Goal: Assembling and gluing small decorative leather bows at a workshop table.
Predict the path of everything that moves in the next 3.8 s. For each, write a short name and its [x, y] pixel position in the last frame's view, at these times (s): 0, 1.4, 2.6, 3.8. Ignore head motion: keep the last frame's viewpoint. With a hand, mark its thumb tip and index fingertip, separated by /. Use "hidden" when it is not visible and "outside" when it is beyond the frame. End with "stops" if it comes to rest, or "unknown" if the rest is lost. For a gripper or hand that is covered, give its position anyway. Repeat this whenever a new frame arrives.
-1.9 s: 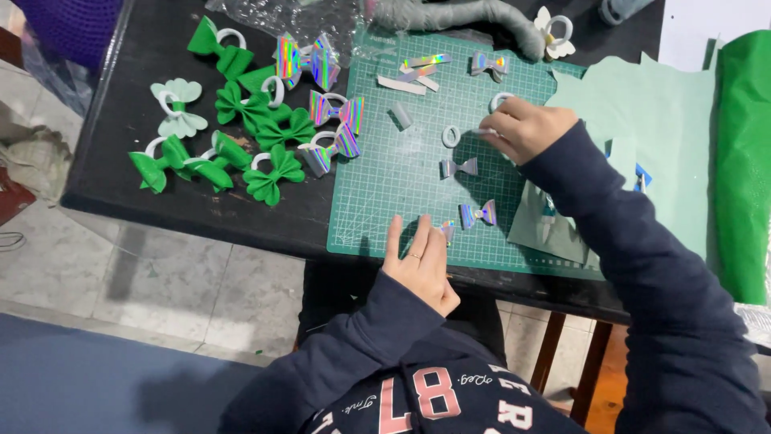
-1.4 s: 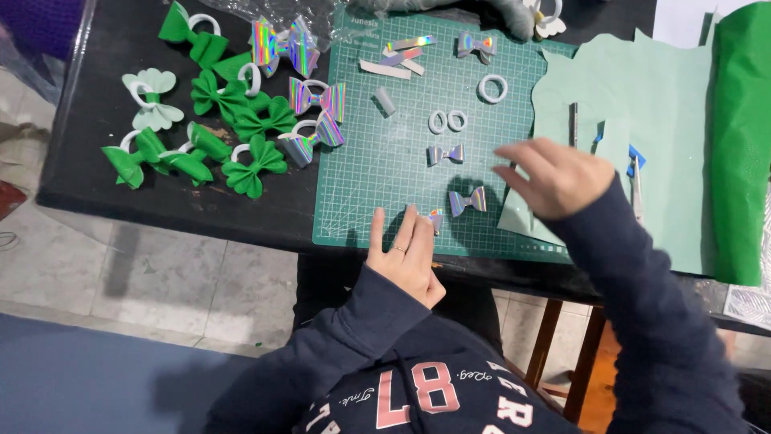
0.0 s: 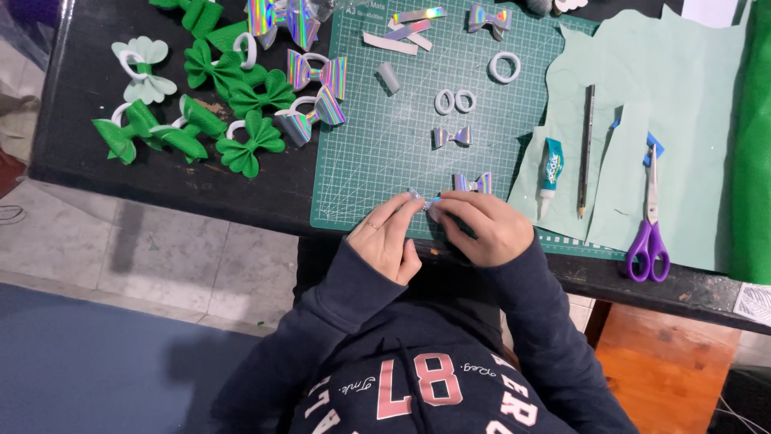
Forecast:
layered holographic bow: [424, 203] [423, 208] [395, 194] [368, 192]
medium holographic bow: [472, 184] [472, 184] [472, 184] [458, 209]
tiny holographic bow: [452, 137] [452, 137] [452, 137] [471, 181]
left hand: [405, 242]/[415, 198] [401, 238]/[420, 205] [375, 209]/[384, 163] [443, 220]/[453, 200]
right hand: [445, 218]/[442, 202] [449, 232]/[435, 209] [495, 193]/[501, 161] [493, 193]/[502, 171]

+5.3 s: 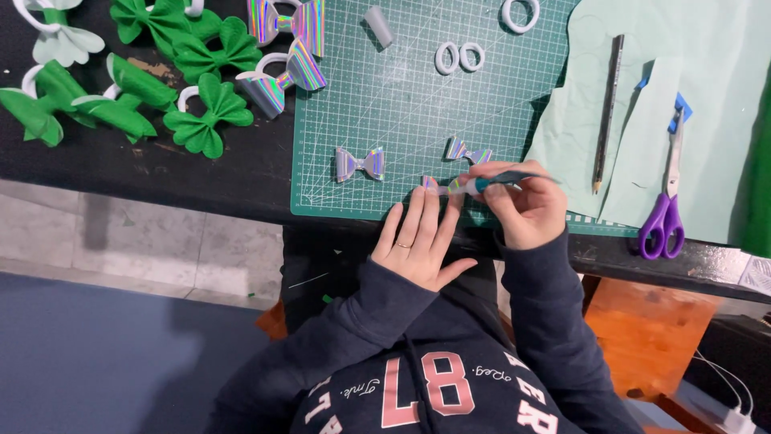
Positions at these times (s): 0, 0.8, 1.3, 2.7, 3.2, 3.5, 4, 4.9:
medium holographic bow: [441, 188] [441, 188] [440, 188] [448, 191] [458, 196] [461, 194] [457, 193] [453, 193]
tiny holographic bow: [467, 153] [467, 153] [467, 153] [467, 153] [456, 187] [457, 188] [453, 189] [448, 190]
teal glue tube: [496, 182] [491, 183] [492, 183] [581, 129] stops
left hand: [475, 256]/[453, 197] [475, 253]/[457, 197] [474, 253]/[457, 198] [462, 250]/[449, 205] [438, 207]/[443, 182] [438, 205]/[445, 183] [423, 206]/[447, 187] [425, 214]/[441, 190]
right hand: [494, 185]/[492, 176] [489, 184]/[493, 179] [490, 184]/[493, 179] [532, 159]/[555, 137] [481, 200]/[483, 184] [478, 201]/[476, 186] [478, 200]/[474, 187] [475, 203]/[465, 189]

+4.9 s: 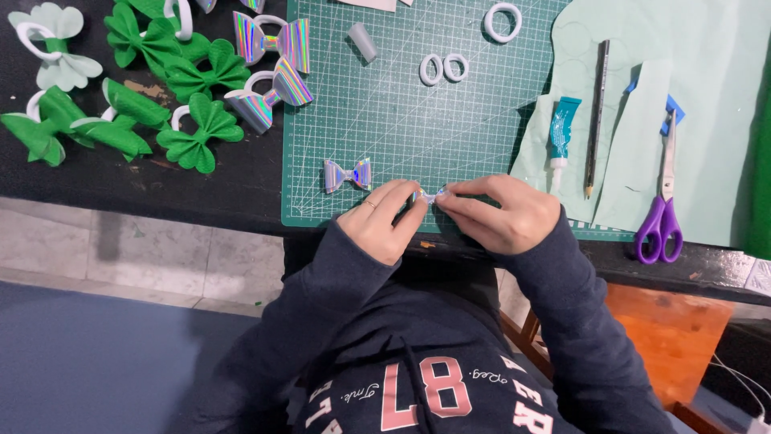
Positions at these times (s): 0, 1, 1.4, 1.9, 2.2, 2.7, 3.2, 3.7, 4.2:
right hand: [455, 209]/[442, 195] [458, 209]/[442, 197] [461, 212]/[442, 197] [458, 218]/[443, 197] [456, 221]/[438, 193] [457, 221]/[441, 196] [466, 224]/[439, 194] stops

